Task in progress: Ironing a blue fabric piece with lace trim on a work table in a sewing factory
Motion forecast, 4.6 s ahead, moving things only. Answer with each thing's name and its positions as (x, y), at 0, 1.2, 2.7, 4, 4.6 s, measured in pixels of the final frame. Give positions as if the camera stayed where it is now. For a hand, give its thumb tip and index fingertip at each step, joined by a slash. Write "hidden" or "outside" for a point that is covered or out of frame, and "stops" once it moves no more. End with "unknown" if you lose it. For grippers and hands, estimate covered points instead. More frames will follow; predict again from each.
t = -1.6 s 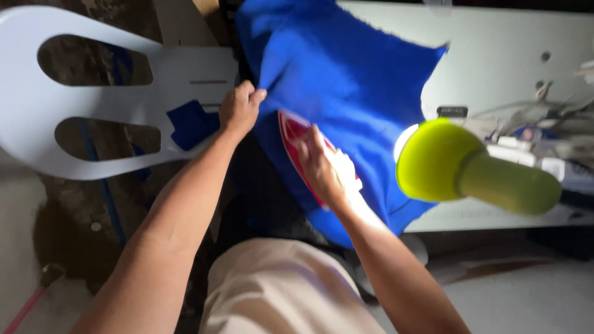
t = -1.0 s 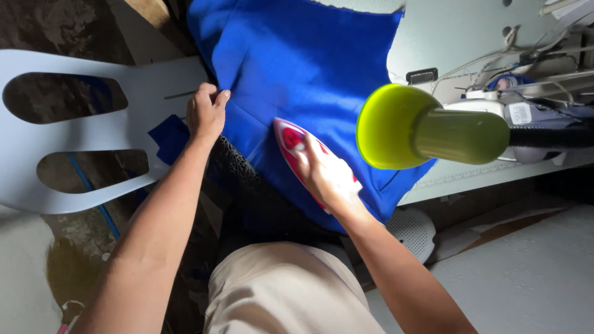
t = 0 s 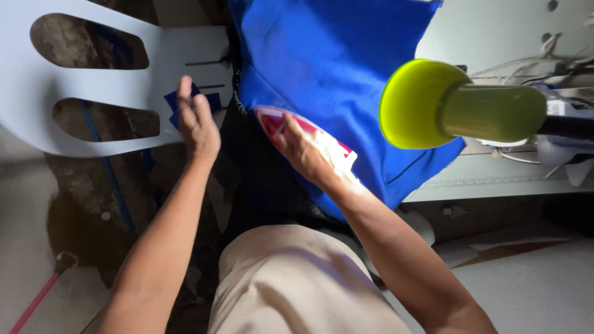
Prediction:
pink and white iron: (304, 144) (357, 183) (360, 167) (321, 129) (324, 137)
left hand: (198, 98)/(185, 80) (318, 117)/(306, 86) (322, 114)/(318, 88) (269, 78)/(255, 81) (268, 76)/(254, 76)
right hand: (281, 141)/(288, 115) (345, 176)/(356, 161) (340, 160)/(351, 147) (302, 125)/(313, 106) (304, 133)/(315, 113)

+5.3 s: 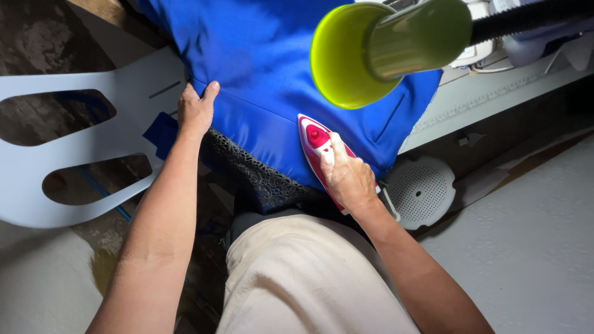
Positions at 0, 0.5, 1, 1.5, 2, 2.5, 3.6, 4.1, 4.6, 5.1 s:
pink and white iron: (330, 161) (360, 185) (541, 133) (540, 80) stops
blue satin fabric with black lace trim: (283, 88) (274, 91) (289, 97) (289, 97) (287, 82) (280, 84) (329, 122) (339, 124) (312, 112) (299, 98)
left hand: (214, 83)/(203, 88) (212, 85)/(182, 78) (323, 168)/(317, 133) (212, 93)/(196, 79) (196, 24)/outside (170, 9)/(163, 16) (244, 31)/(236, 33) (222, 64)/(186, 33) (187, 20)/(167, 1) (298, 147)/(299, 111)
right hand: (324, 154)/(330, 133) (358, 177)/(358, 160) (523, 125)/(548, 156) (517, 89)/(527, 107) (396, 128)/(414, 136) (403, 133)/(403, 144) (463, 165)/(488, 156) (495, 200)/(518, 204) (451, 182)/(500, 182) (347, 175)/(367, 151)

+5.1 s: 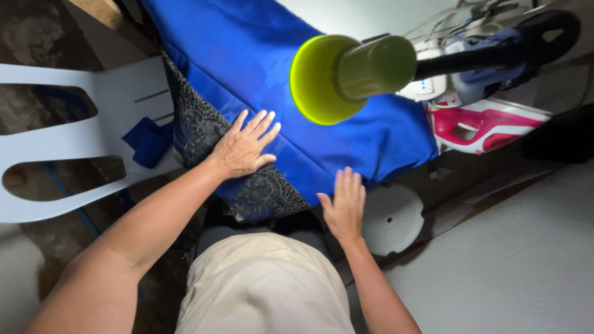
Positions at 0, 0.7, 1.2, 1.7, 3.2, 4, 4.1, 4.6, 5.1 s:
pink and white iron: (484, 126) (493, 141) (325, 182) (292, 156) (280, 143) (297, 156) (289, 150) (274, 145) (272, 151)
blue satin fabric with black lace trim: (283, 116) (277, 103) stops
left hand: (278, 160)/(282, 127) (253, 119)/(235, 95) (248, 101)/(196, 54) (242, 95)/(193, 51) (247, 85)/(226, 57) (246, 99)/(202, 63) (239, 92)/(182, 59) (231, 87)/(174, 60) (232, 89)/(175, 61)
right hand: (322, 191)/(342, 171) (498, 151)/(497, 157) (311, 179)/(318, 155) (276, 146)/(285, 121) (257, 131)/(266, 107) (276, 153)/(286, 128) (268, 147)/(279, 122) (251, 146)/(257, 122) (249, 155)/(256, 133)

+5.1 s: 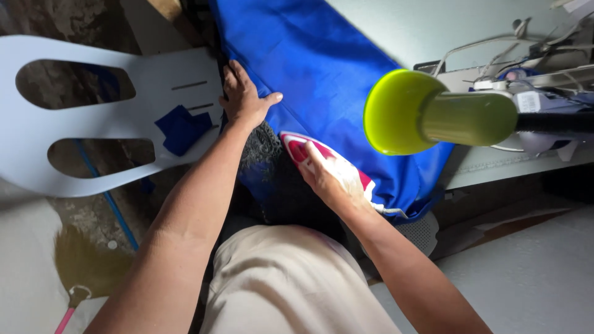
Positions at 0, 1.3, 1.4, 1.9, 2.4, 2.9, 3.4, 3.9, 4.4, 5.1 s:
pink and white iron: (325, 169) (358, 198) (346, 181) (358, 192) (414, 249) (560, 168) (556, 154) (555, 153) (555, 153) (554, 160)
blue satin fabric with black lace trim: (320, 111) (320, 111) (320, 111) (320, 111) (320, 111) (320, 111) (320, 111) (331, 141) (353, 157) (334, 138)
left hand: (280, 96)/(230, 63) (279, 96)/(231, 63) (279, 96)/(231, 63) (325, 135)/(313, 105) (335, 158)/(314, 107) (332, 155)/(311, 110) (333, 159)/(313, 120) (329, 163)/(311, 125) (344, 200)/(344, 168) (326, 173)/(328, 142)
right hand: (298, 168)/(305, 146) (342, 194)/(353, 173) (327, 175)/(337, 154) (335, 181)/(345, 161) (401, 237)/(422, 222) (552, 167)/(562, 187) (530, 154)/(536, 170) (440, 179)/(439, 187) (463, 231)/(466, 241) (556, 172)/(578, 184)

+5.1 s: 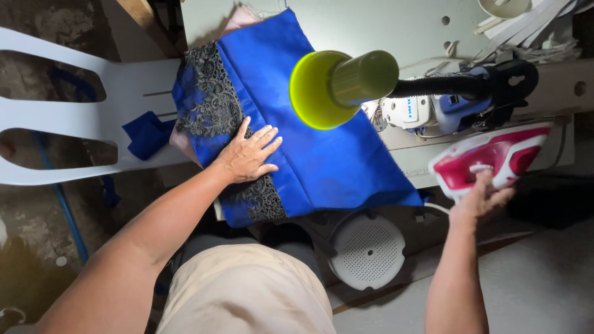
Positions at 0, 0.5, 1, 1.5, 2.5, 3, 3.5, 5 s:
pink and white iron: (486, 161) (317, 203) (289, 170) (279, 151) (266, 125) (272, 140) (278, 152) (271, 144)
blue satin fabric with black lace trim: (292, 139) (292, 139) (276, 121) (273, 114) (277, 100) (276, 111) (276, 119) (276, 119)
left hand: (278, 168)/(281, 138) (273, 149)/(281, 130) (238, 62)/(223, 30) (235, 59)/(227, 48) (228, 59)/(230, 37) (229, 59)/(229, 37) (261, 106)/(248, 72) (228, 85)/(241, 57)
right hand: (490, 172)/(511, 186) (321, 205)/(328, 184) (283, 163)/(293, 143) (269, 147)/(282, 126) (249, 113)/(266, 99) (262, 135)/(278, 118) (268, 140)/(280, 126) (258, 136)/(269, 120)

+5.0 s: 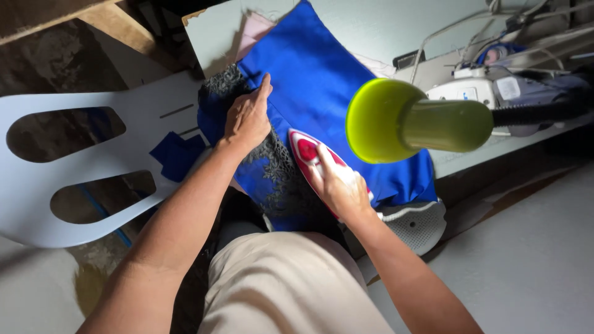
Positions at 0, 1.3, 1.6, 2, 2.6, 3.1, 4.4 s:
pink and white iron: (325, 171) (359, 208) (360, 209) (378, 226) (330, 180) (323, 163) (308, 135)
blue satin fabric with black lace trim: (306, 119) (306, 119) (316, 150) (321, 152) (325, 131) (328, 126) (327, 119)
left hand: (262, 110)/(270, 77) (323, 145)/(314, 112) (326, 162)/(325, 131) (334, 203)/(342, 180) (288, 106)/(277, 90) (281, 100)/(277, 94) (260, 94)/(261, 90)
right hand: (309, 165)/(315, 142) (352, 200)/(360, 180) (351, 205)/(357, 184) (377, 226)/(382, 202) (318, 173)/(325, 151) (309, 157)/(316, 135) (290, 125)/(300, 103)

